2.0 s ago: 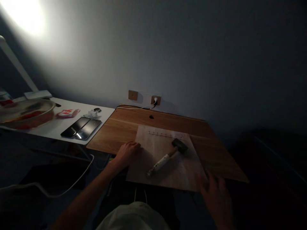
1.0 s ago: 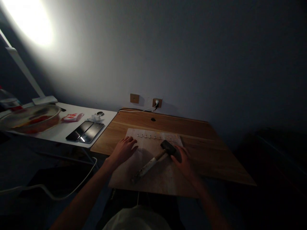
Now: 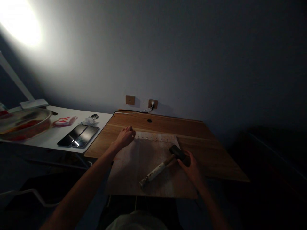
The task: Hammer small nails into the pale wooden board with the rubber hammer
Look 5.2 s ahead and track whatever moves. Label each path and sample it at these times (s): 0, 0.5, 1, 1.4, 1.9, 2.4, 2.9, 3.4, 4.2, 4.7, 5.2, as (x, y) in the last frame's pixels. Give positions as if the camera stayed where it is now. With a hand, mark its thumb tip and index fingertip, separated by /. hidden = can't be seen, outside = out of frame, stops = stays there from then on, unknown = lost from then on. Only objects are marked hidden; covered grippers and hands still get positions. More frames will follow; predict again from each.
left hand: (133, 137)/(135, 137) (133, 138)/(134, 137) (137, 134)/(138, 133) (137, 135)/(138, 135) (138, 135)/(139, 135) (138, 137)/(139, 137) (137, 138)/(138, 137) (138, 137)/(137, 137) (141, 137)/(140, 137) (142, 139)/(143, 137) (141, 138)/(142, 138)

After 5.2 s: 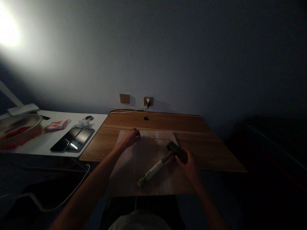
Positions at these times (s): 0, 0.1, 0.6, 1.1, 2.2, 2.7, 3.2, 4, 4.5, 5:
left hand: (138, 137)/(139, 137) (138, 137)/(139, 136) (139, 136)/(138, 136) (140, 136)/(138, 136) (142, 137)/(143, 137) (145, 137)/(143, 136) (149, 135)/(149, 135) (156, 135)/(154, 135) (161, 135)/(160, 135) (166, 136)/(165, 136)

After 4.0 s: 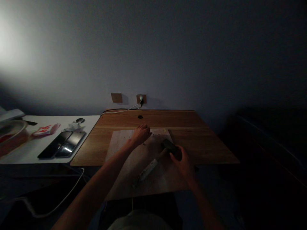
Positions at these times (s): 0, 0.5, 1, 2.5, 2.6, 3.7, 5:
pale wooden board: (143, 160) (143, 160) (143, 160) (122, 156) (119, 156) (137, 158) (146, 165)
rubber hammer with white handle: (156, 160) (157, 160) (157, 160) (125, 157) stops
left hand: (151, 134)/(148, 134) (156, 134)/(154, 133) (160, 134)/(159, 134) (97, 175)/(99, 165) (94, 174)/(96, 165) (110, 172)/(109, 162) (160, 153)/(161, 138)
right hand: (171, 152)/(175, 146) (171, 152)/(175, 145) (171, 152)/(174, 145) (152, 159)/(157, 147) (149, 159)/(154, 146) (169, 158)/(173, 151) (173, 171)/(171, 163)

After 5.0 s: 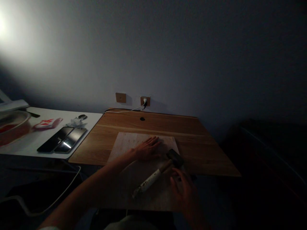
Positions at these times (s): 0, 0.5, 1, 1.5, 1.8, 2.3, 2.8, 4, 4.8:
rubber hammer with white handle: (159, 172) (159, 172) (160, 175) (177, 181) (176, 181) (182, 161) (177, 155) (179, 156) (175, 157)
small metal nail: hidden (164, 145) (163, 148) (166, 142) (166, 141) (165, 137) stops
left hand: (160, 158)/(162, 142) (159, 157)/(164, 151) (159, 160)/(164, 153) (163, 147)/(164, 146) (163, 144)/(166, 143) (162, 139)/(164, 139) (162, 142)/(166, 141) (161, 142)/(166, 137) (161, 142)/(167, 136)
right hand: (172, 178)/(171, 170) (156, 181)/(156, 170) (153, 174)/(153, 173) (175, 183)/(173, 185) (175, 184)/(164, 185) (181, 160)/(178, 166) (174, 155)/(174, 161) (176, 158)/(175, 157) (173, 160)/(173, 164)

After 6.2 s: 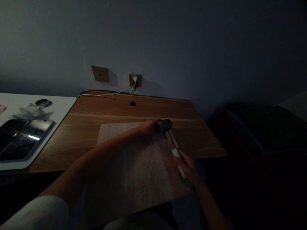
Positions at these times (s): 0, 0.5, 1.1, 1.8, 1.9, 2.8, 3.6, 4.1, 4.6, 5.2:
rubber hammer with white handle: (175, 151) (175, 151) (175, 151) (175, 151) (175, 151) (181, 150) (176, 154) stops
left hand: (158, 133)/(163, 123) (158, 132)/(162, 124) (158, 132)/(162, 124) (158, 132)/(162, 124) (158, 132)/(162, 124) (158, 133)/(163, 124) (158, 132)/(164, 124) (156, 138)/(157, 133) (151, 135)/(153, 133) (151, 131)/(153, 129)

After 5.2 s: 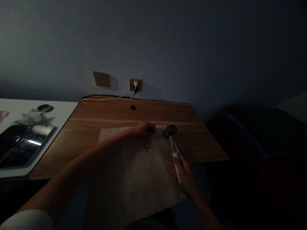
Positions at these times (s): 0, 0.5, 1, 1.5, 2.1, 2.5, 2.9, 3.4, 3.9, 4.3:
rubber hammer with white handle: (176, 157) (176, 157) (168, 156) (167, 157) (176, 165) stops
small metal nail: hidden hidden hidden hidden hidden hidden (150, 138) (149, 131) stops
left hand: (152, 134)/(153, 133) (151, 135)/(156, 130) (150, 135)/(157, 127) (150, 135)/(156, 127) (148, 147)/(150, 145) (144, 148)/(148, 147) (146, 141)/(151, 142) (146, 135)/(148, 135) stops
right hand: (172, 156)/(172, 161) (174, 156)/(173, 161) (164, 157)/(165, 164) (164, 158)/(165, 164) (174, 167)/(172, 169) (173, 166)/(172, 170) (173, 166)/(172, 171) (173, 166)/(173, 171) (173, 166)/(172, 171) (173, 167)/(171, 168)

